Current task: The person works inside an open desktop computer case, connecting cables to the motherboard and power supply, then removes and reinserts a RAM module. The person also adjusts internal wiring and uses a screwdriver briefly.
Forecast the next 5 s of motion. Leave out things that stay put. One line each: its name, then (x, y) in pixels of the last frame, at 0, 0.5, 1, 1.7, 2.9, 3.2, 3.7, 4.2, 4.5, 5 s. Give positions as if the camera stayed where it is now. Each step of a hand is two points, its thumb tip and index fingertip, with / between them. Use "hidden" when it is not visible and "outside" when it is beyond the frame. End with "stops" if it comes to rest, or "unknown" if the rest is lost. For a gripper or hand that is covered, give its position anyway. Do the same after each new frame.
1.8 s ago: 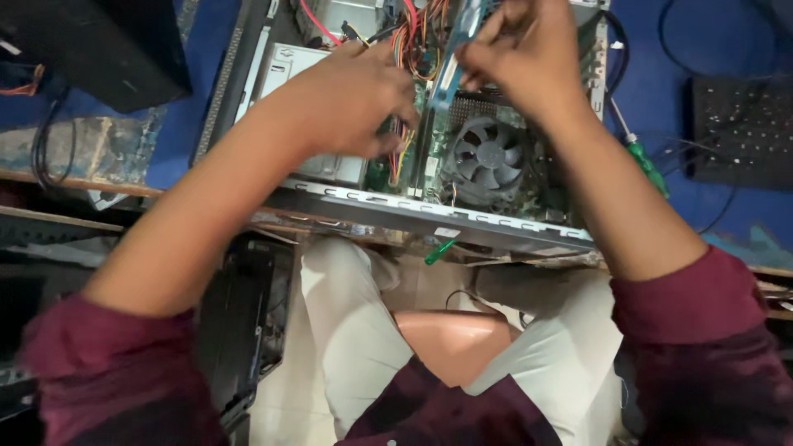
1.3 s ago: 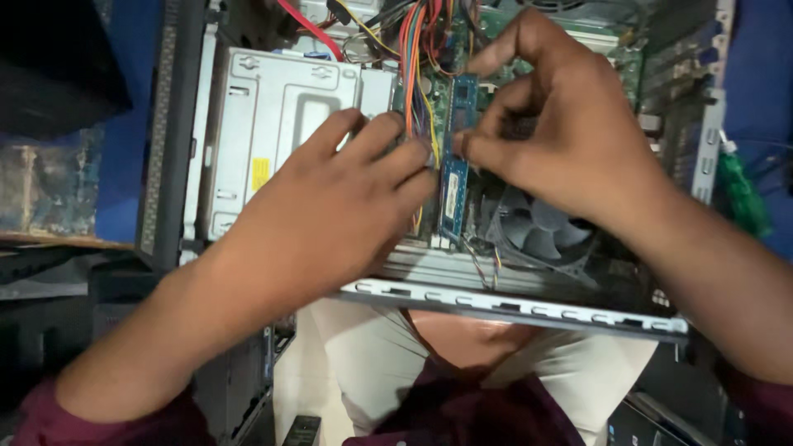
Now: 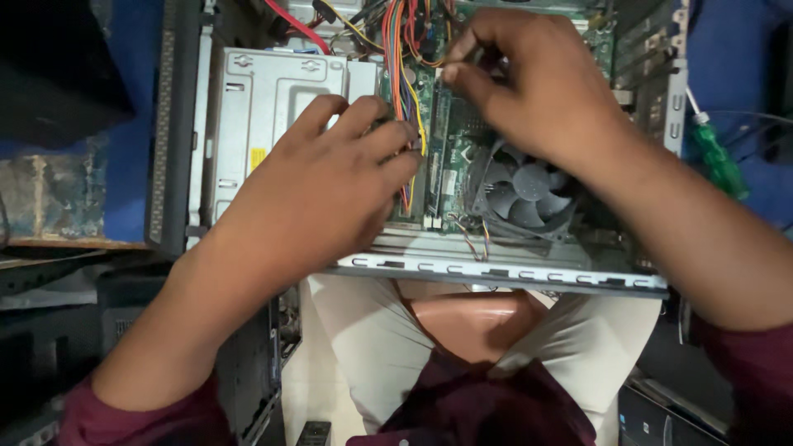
blue RAM module: (439, 139) (446, 132) (444, 138) (446, 144) (440, 141) (439, 143) (447, 152) (446, 151) (442, 141) (449, 147)
left hand: (383, 194)/(398, 168) (387, 199)/(414, 175) (392, 205)/(424, 170) (433, 226)/(446, 123) (417, 209)/(455, 89) (415, 214)/(456, 106) (422, 224)/(467, 103) (419, 220)/(456, 89) (416, 209)/(445, 89) (421, 219)/(461, 86)
right hand: (455, 76)/(467, 66) (449, 75)/(460, 62) (454, 78)/(454, 56) (455, 78)/(474, 49) (627, 332)/(624, 299) (627, 329)/(623, 303) (643, 357)/(639, 329) (626, 338)/(624, 312) (623, 330)/(617, 304) (635, 340)/(623, 310)

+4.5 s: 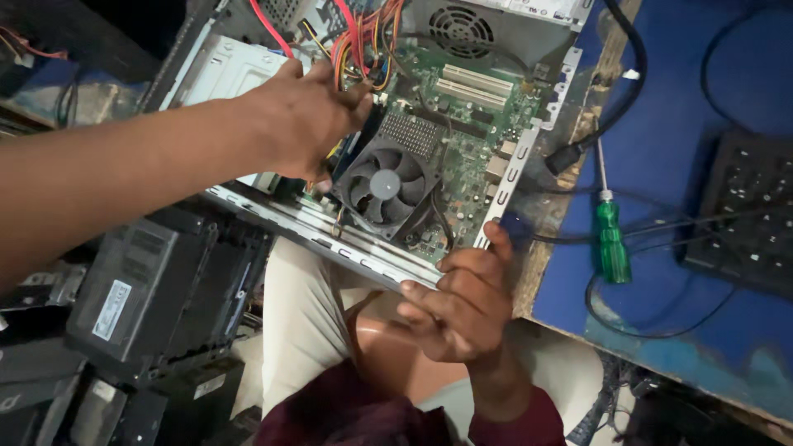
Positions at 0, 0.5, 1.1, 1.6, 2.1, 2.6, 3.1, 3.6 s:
black power cable: (587, 141) (587, 141) (587, 141) (587, 141) (607, 129) (657, 53) (642, 39) (644, 42)
left hand: (316, 187)/(361, 102) (316, 195)/(368, 100) (323, 192)/(370, 110) (329, 188)/(362, 113) (336, 177)/(365, 104) (352, 95)/(348, 51) outside outside
right hand: (397, 303)/(408, 284) (400, 312)/(415, 293) (404, 294)/(417, 277) (597, 143)/(604, 140) (621, 153)/(607, 120) (664, 58)/(672, 39) (663, 51)/(664, 43) (665, 55)/(667, 48)

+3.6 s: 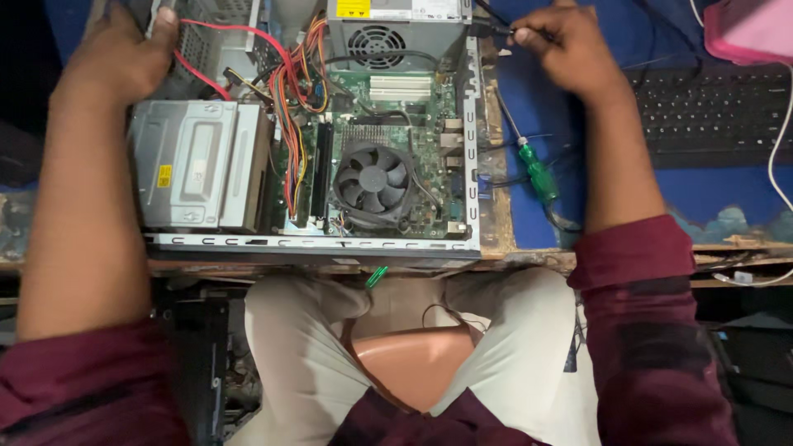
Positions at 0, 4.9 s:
left hand: (168, 13)/(113, 4) (190, 28)/(168, 27)
right hand: (521, 37)/(520, 33) (535, 34)/(538, 30)

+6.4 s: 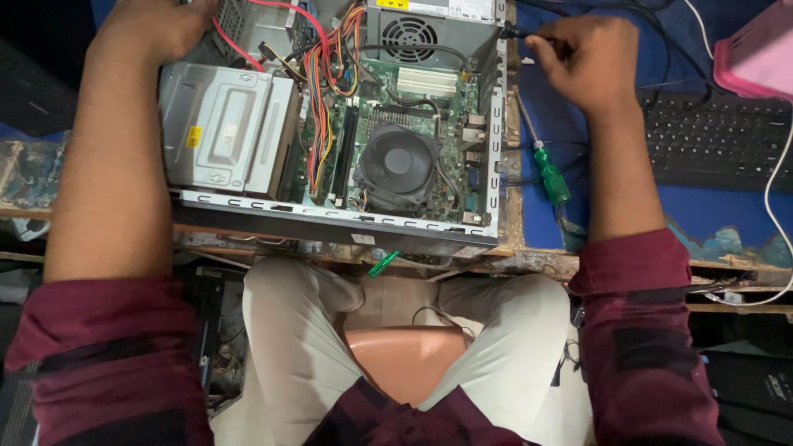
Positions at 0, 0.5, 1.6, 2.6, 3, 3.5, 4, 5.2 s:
right hand: (539, 45)/(544, 38) (539, 46)/(543, 38) (523, 78)/(522, 57) (511, 80)/(521, 57) (523, 71)/(525, 57) (527, 67)/(521, 45) (530, 56)/(523, 44) (532, 56)/(511, 43)

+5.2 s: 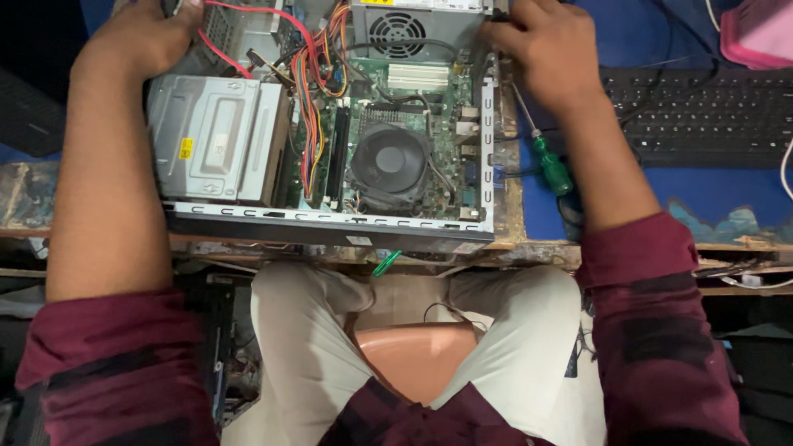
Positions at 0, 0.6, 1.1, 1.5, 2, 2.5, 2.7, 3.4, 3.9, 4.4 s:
left hand: outside outside (198, 1)/outside (196, 1)/outside (198, 2)/outside outside (197, 3)/outside (198, 5)/outside (199, 5)/(163, 10) (196, 7)/(165, 11)
right hand: (517, 46)/(494, 34) (513, 28)/(506, 15) (513, 39)/(508, 31) (511, 43)/(520, 39) (513, 49)/(517, 52) (511, 48)/(522, 52) (535, 27)/(522, 21) (515, 55)/(504, 42) (506, 46)/(486, 32) (506, 56)/(481, 43)

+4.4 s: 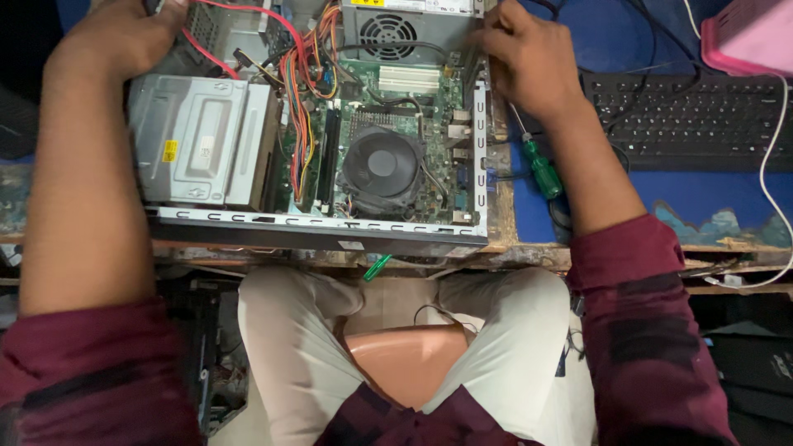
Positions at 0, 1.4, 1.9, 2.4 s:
left hand: outside/(145, 2) outside/(146, 5) outside (192, 12)/outside
right hand: (499, 54)/(475, 41) (538, 19)/(512, 11) (522, 44)/(502, 44) (528, 53)/(508, 40)

